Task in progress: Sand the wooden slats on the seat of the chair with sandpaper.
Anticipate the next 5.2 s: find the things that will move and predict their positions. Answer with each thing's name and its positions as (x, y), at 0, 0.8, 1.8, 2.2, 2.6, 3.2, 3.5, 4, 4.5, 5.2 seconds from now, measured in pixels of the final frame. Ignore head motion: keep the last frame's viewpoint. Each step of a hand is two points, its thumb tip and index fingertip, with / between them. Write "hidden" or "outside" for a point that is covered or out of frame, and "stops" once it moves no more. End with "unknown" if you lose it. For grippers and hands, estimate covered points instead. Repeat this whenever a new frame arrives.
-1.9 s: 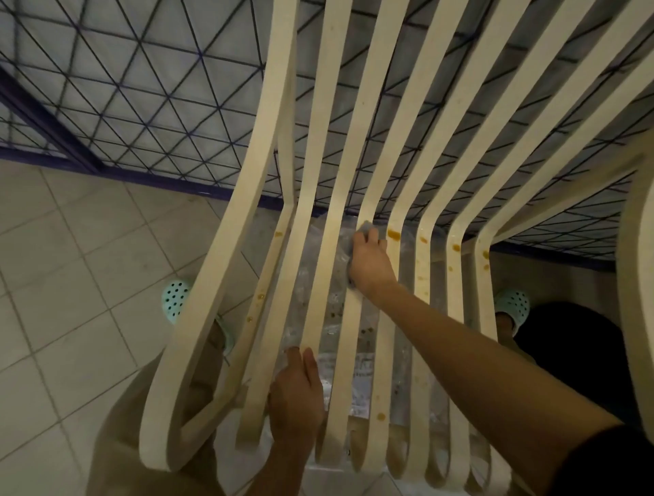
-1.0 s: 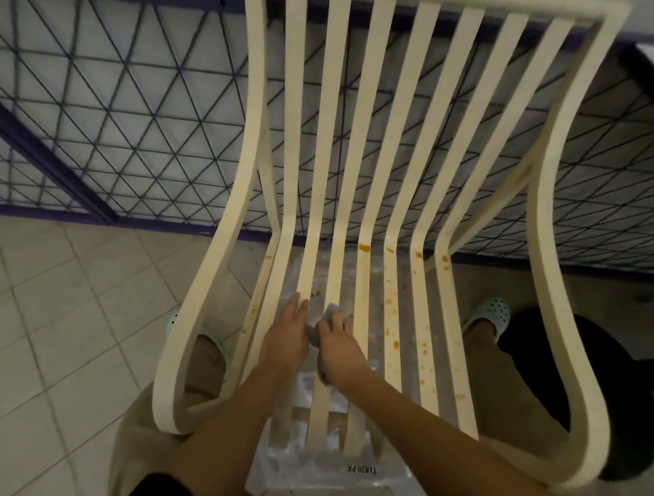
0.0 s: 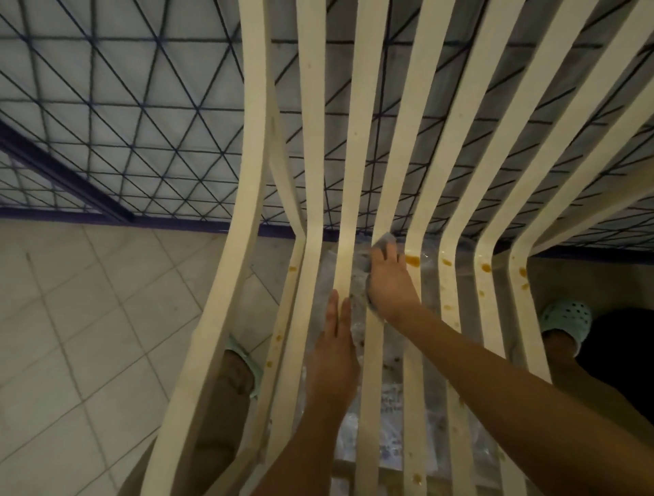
gray folded sandpaper: (380, 250) (370, 311) outside outside (426, 464) (411, 406) (412, 406) (414, 397) (413, 373) (418, 405)
left hand: (344, 341)/(340, 296) (344, 328)/(340, 297) outside outside/(422, 455) (422, 481)/(397, 430) (412, 412)/(396, 387) (415, 419)/(392, 388) (422, 409)/(392, 377) (420, 385)/(398, 357) (426, 421)/(397, 378)
right hand: (378, 280)/(374, 247) (369, 334)/(366, 298) outside outside (437, 441)/(433, 439) (438, 446)/(436, 444) (434, 448)/(440, 477) (430, 465)/(428, 463) (429, 447)/(430, 460) (431, 486)/(431, 475)

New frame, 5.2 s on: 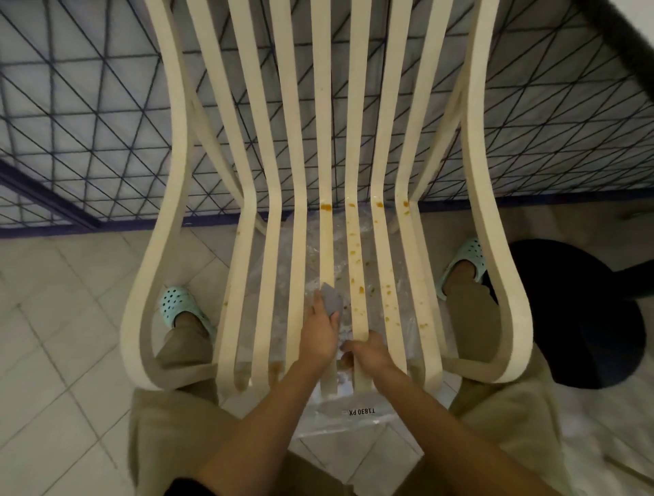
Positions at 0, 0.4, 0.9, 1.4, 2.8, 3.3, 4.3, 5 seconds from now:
gray folded sandpaper: (331, 301) (331, 323) (327, 298) (320, 274) (326, 206) (330, 233) (327, 224) (327, 238)
left hand: (336, 309)/(315, 286) (337, 331)/(314, 303) (320, 295)/(319, 285) (290, 282)/(295, 267) (306, 263)/(284, 238) (308, 296)/(287, 263) (308, 294)/(287, 260) (311, 286)/(287, 260)
right hand: (342, 350)/(346, 349) (353, 352)/(358, 339) (317, 324)/(319, 295) (316, 298)/(324, 262) (318, 228)/(329, 196) (324, 263)/(333, 224) (322, 248)/(331, 214) (321, 267)/(332, 229)

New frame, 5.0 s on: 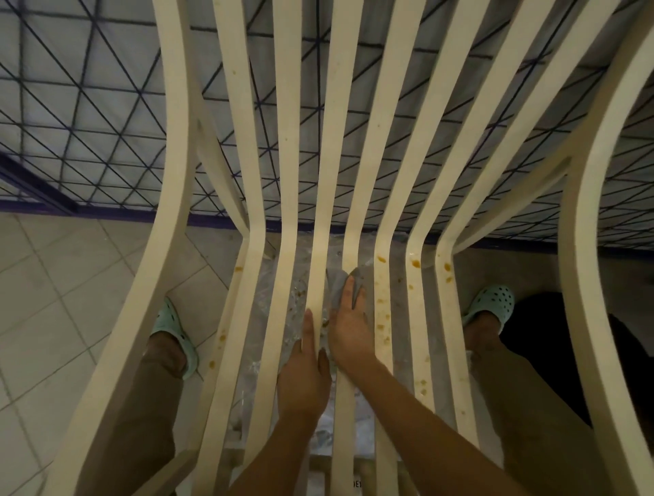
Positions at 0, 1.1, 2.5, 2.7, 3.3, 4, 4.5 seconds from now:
gray folded sandpaper: (348, 285) (372, 489) (345, 294) (348, 254) (343, 330) (342, 439) (393, 461)
left hand: (323, 346)/(298, 310) (368, 463)/(367, 451) (306, 339)/(298, 307) (310, 339)/(303, 305) (305, 345)/(297, 315) (315, 419)/(316, 383) (355, 428)/(353, 397)
right hand: (337, 319)/(356, 275) (376, 462)/(346, 476) (337, 336)/(345, 290) (342, 294)/(346, 253) (340, 378)/(336, 330) (340, 486)/(340, 426) (398, 488)/(382, 442)

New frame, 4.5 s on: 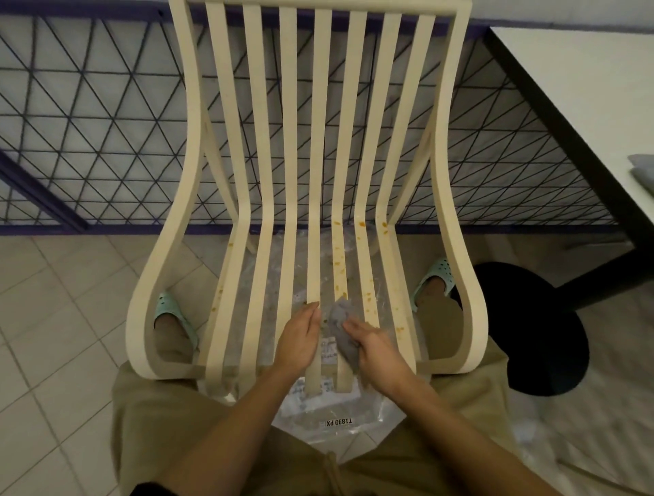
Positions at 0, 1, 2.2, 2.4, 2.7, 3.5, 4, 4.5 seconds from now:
gray folded sandpaper: (344, 325) (340, 312) (340, 326) (339, 324) (337, 309) (336, 262) (337, 310) (336, 285)
left hand: (318, 311)/(318, 300) (323, 311)/(313, 286) (323, 328)/(318, 300) (316, 317)/(317, 292) (316, 309)/(315, 291) stops
right hand: (348, 338)/(338, 318) (330, 350)/(338, 309) (339, 367)/(338, 325) (339, 365)/(340, 323) (331, 351)/(339, 307) (336, 296)/(334, 261) (332, 358)/(339, 307) (333, 323)/(334, 282)

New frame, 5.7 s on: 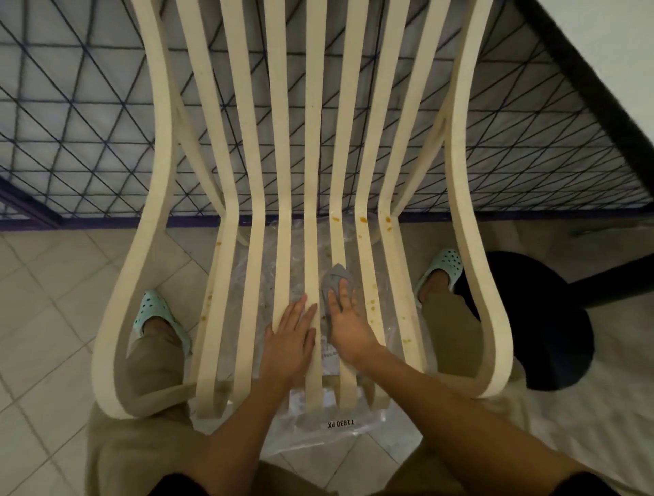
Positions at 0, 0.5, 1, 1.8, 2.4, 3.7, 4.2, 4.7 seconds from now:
gray folded sandpaper: (338, 284) (341, 327) (337, 297) (333, 216) (333, 255) (334, 261) (333, 214) (336, 272)
left hand: (312, 326)/(314, 303) (311, 322)/(312, 300) (317, 295)/(315, 271) (316, 295)/(315, 285) (319, 294)/(317, 270) (318, 296)/(315, 274) stops
right hand: (340, 325)/(334, 283) (336, 377)/(339, 325) (336, 335)/(336, 294) (329, 245)/(330, 212) (331, 291)/(329, 256) (338, 292)/(329, 259) (337, 243)/(328, 215) (341, 307)/(330, 271)

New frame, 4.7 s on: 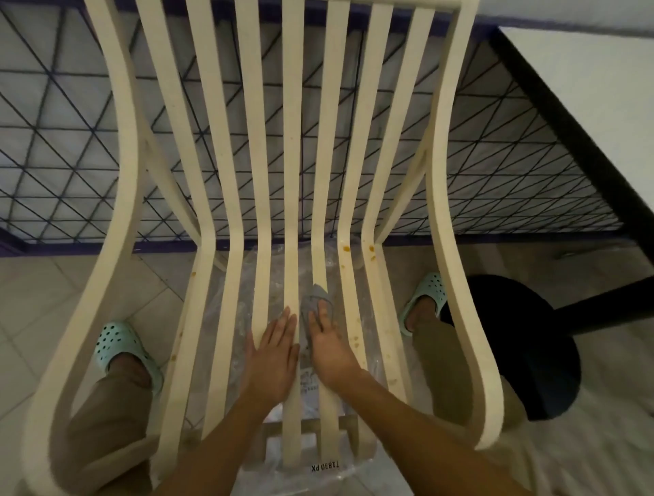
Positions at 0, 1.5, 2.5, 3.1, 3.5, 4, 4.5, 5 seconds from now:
gray folded sandpaper: (317, 306) (315, 292) (315, 293) (317, 359) (318, 383) (366, 388) (363, 387) (355, 360)
left hand: (298, 339)/(291, 312) (297, 328)/(292, 299) (301, 338)/(294, 309) (297, 389)/(291, 356) (300, 395)/(292, 358) (319, 408)/(326, 367) (334, 405)/(333, 360) (327, 370)/(324, 335)
right hand: (323, 344)/(311, 305) (317, 327)/(312, 291) (312, 334)/(313, 293) (320, 405)/(316, 355) (333, 429)/(315, 381) (384, 418)/(365, 379) (360, 438)/(363, 382) (355, 406)/(350, 358)

